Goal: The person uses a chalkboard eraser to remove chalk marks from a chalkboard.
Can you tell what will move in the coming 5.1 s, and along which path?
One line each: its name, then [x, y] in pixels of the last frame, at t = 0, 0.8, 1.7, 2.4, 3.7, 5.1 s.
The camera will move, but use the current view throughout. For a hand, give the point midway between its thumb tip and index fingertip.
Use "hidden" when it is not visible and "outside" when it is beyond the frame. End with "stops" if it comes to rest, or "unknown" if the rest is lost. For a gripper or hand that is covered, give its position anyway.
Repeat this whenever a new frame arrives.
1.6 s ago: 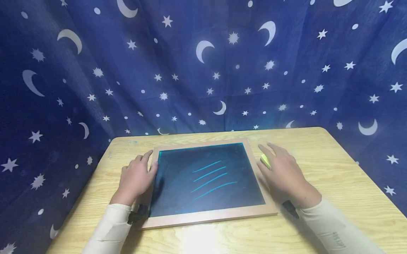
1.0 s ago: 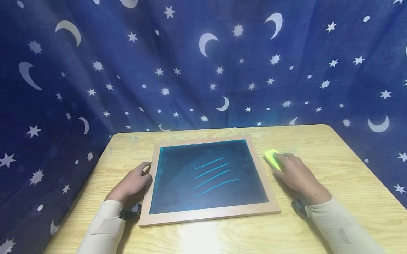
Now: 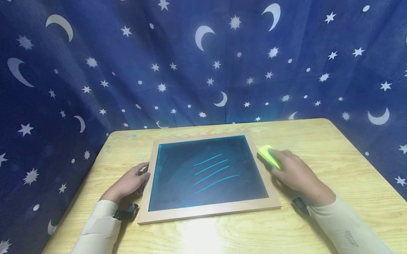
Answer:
yellow chalkboard eraser: [270, 157] [254, 169] [244, 174] [227, 188] [235, 178] [247, 169]
right hand: [274, 159] [259, 174] [248, 179] [231, 193] [239, 182] [250, 174]

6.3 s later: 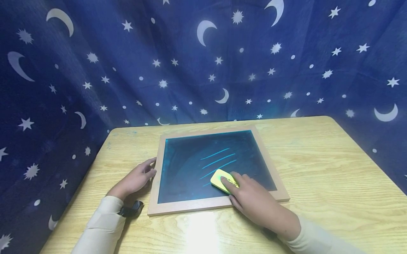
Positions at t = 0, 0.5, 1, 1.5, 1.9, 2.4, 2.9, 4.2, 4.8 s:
yellow chalkboard eraser: [225, 181] [215, 188] [210, 189] [222, 180] [236, 171] [249, 162] [249, 154] [237, 164] [222, 182]
right hand: [228, 188] [218, 194] [213, 195] [225, 186] [240, 178] [255, 166] [255, 159] [239, 169] [225, 187]

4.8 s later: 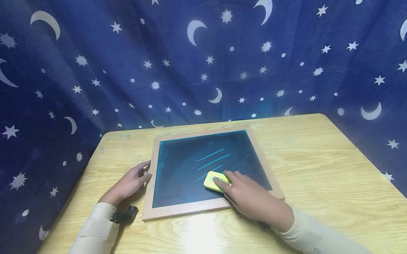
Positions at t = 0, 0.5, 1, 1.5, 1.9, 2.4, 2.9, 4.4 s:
yellow chalkboard eraser: [218, 182] [215, 185] [222, 172] [234, 163] [240, 159] [241, 158] [237, 159] [211, 182]
right hand: [220, 188] [220, 191] [225, 179] [237, 170] [243, 166] [245, 165] [242, 167] [216, 191]

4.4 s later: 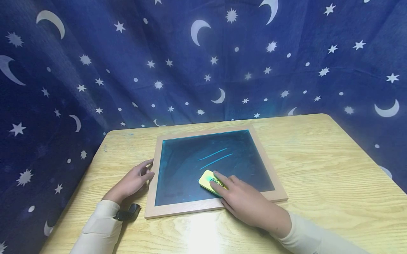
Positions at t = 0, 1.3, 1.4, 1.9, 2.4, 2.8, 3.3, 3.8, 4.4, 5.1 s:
yellow chalkboard eraser: [212, 183] [212, 179] [215, 177] [223, 170] [222, 170] [215, 173] [206, 181] [201, 187] [210, 179] [221, 169]
right hand: [217, 192] [216, 189] [218, 186] [226, 180] [224, 181] [218, 184] [209, 192] [203, 198] [212, 189] [224, 178]

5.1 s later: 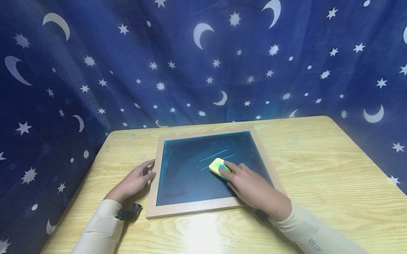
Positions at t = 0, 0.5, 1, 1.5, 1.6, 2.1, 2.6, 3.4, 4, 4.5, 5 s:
yellow chalkboard eraser: [222, 169] [232, 161] [243, 155] [249, 154] [249, 154] [245, 153] [235, 158] [214, 182] [214, 179] [225, 165] [238, 155]
right hand: [225, 177] [236, 170] [246, 162] [252, 158] [251, 159] [248, 159] [239, 166] [219, 189] [220, 187] [230, 174] [242, 163]

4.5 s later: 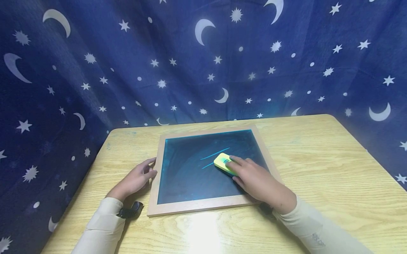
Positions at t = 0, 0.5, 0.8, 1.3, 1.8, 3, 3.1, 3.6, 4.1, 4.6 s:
yellow chalkboard eraser: [226, 164] [240, 154] [243, 152] [238, 154] [227, 160] [209, 183] [209, 181] [219, 166] [236, 156] [236, 156]
right hand: [231, 173] [244, 162] [247, 160] [241, 162] [231, 169] [214, 194] [214, 192] [224, 175] [241, 164] [239, 165]

